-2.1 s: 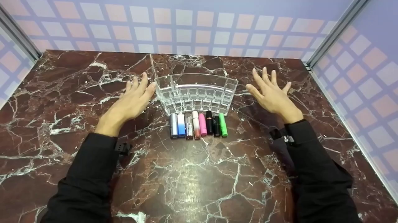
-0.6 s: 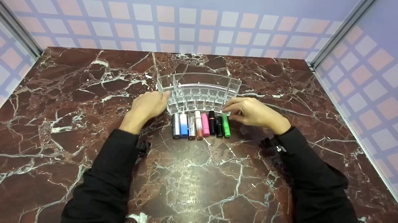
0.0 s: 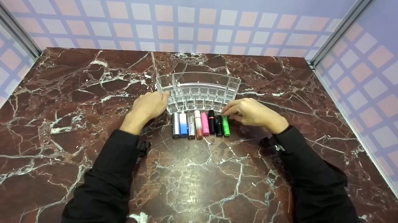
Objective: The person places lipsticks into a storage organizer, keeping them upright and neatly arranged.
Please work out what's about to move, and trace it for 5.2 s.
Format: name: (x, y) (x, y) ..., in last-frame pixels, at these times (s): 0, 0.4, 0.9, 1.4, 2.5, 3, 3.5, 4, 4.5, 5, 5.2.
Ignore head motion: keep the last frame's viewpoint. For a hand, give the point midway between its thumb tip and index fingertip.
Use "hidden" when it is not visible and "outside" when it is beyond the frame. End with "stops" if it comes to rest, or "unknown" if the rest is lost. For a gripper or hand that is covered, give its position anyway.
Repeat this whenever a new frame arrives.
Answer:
green lipstick tube: (226, 125) (227, 125) (230, 128) (233, 130) (234, 124) (230, 107) (218, 91) (212, 91) stops
left hand: (163, 97) (163, 97) (163, 97) (162, 97) (163, 97) (166, 93) (191, 83) (200, 90) stops
right hand: (225, 115) (225, 117) (228, 118) (232, 120) (232, 118) (231, 102) (220, 90) (215, 91) stops

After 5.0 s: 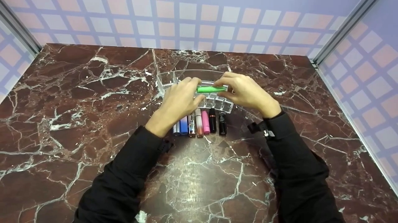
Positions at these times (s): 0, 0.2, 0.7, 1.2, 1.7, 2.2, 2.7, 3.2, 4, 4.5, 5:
green lipstick tube: (211, 89) (212, 88) (209, 88) (206, 83) (208, 83) (211, 85) (215, 90) (217, 92) stops
left hand: (200, 89) (200, 90) (197, 88) (196, 84) (197, 88) (201, 96) (208, 104) (212, 106) stops
right hand: (214, 90) (214, 90) (214, 88) (216, 84) (217, 80) (217, 78) (217, 80) (216, 82) (215, 84) (210, 82) (210, 82)

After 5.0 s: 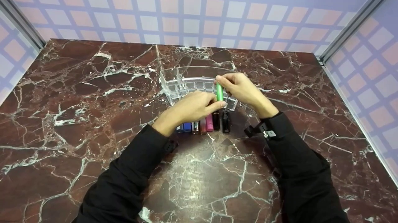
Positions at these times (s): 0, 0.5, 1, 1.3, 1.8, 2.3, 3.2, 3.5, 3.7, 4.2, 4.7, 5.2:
green lipstick tube: (220, 92) (219, 92) (222, 87) (229, 81) (234, 77) (236, 80) (236, 85) stops
left hand: (216, 106) (216, 105) (214, 103) (207, 97) (179, 86) (166, 87) stops
right hand: (214, 79) (214, 79) (217, 73) (227, 64) (234, 60) (234, 65) (232, 74) (232, 76) (232, 77) (232, 78) (235, 78) (239, 96)

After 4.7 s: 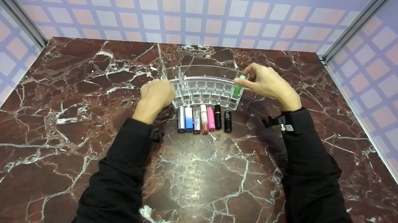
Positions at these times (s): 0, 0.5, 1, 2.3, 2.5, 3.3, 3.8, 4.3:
left hand: (168, 88) (167, 88) (168, 88) (169, 89) (168, 89) (170, 89) (178, 102) (177, 107)
right hand: (237, 77) (241, 95) (236, 102) stops

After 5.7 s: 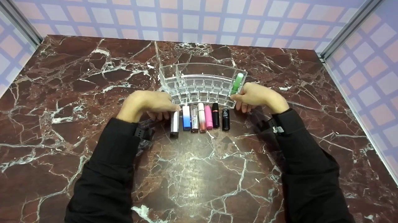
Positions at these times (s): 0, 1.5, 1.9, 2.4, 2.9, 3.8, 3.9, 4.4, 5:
silver lipstick tube: (175, 123) (193, 78) (194, 77) (199, 79) (202, 83) (199, 86) stops
left hand: (173, 111) (186, 68) (186, 66) (190, 70) (195, 72) (196, 74) (197, 74) stops
right hand: (233, 101) (234, 97) (220, 93) (208, 93) (205, 96) (202, 101) stops

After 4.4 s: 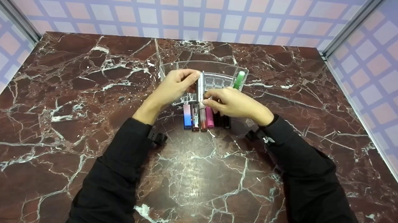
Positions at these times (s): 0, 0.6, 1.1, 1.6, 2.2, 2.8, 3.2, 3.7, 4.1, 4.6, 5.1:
silver lipstick tube: (200, 87) (200, 87) (194, 76) (182, 67) (176, 70) (173, 74) (173, 77) stops
left hand: (199, 74) (199, 74) (192, 63) (181, 52) (176, 59) (174, 64) (173, 68) (172, 75) (171, 78) (172, 77) (168, 79)
right hand: (202, 101) (202, 101) (210, 95) (226, 96) (227, 101) stops

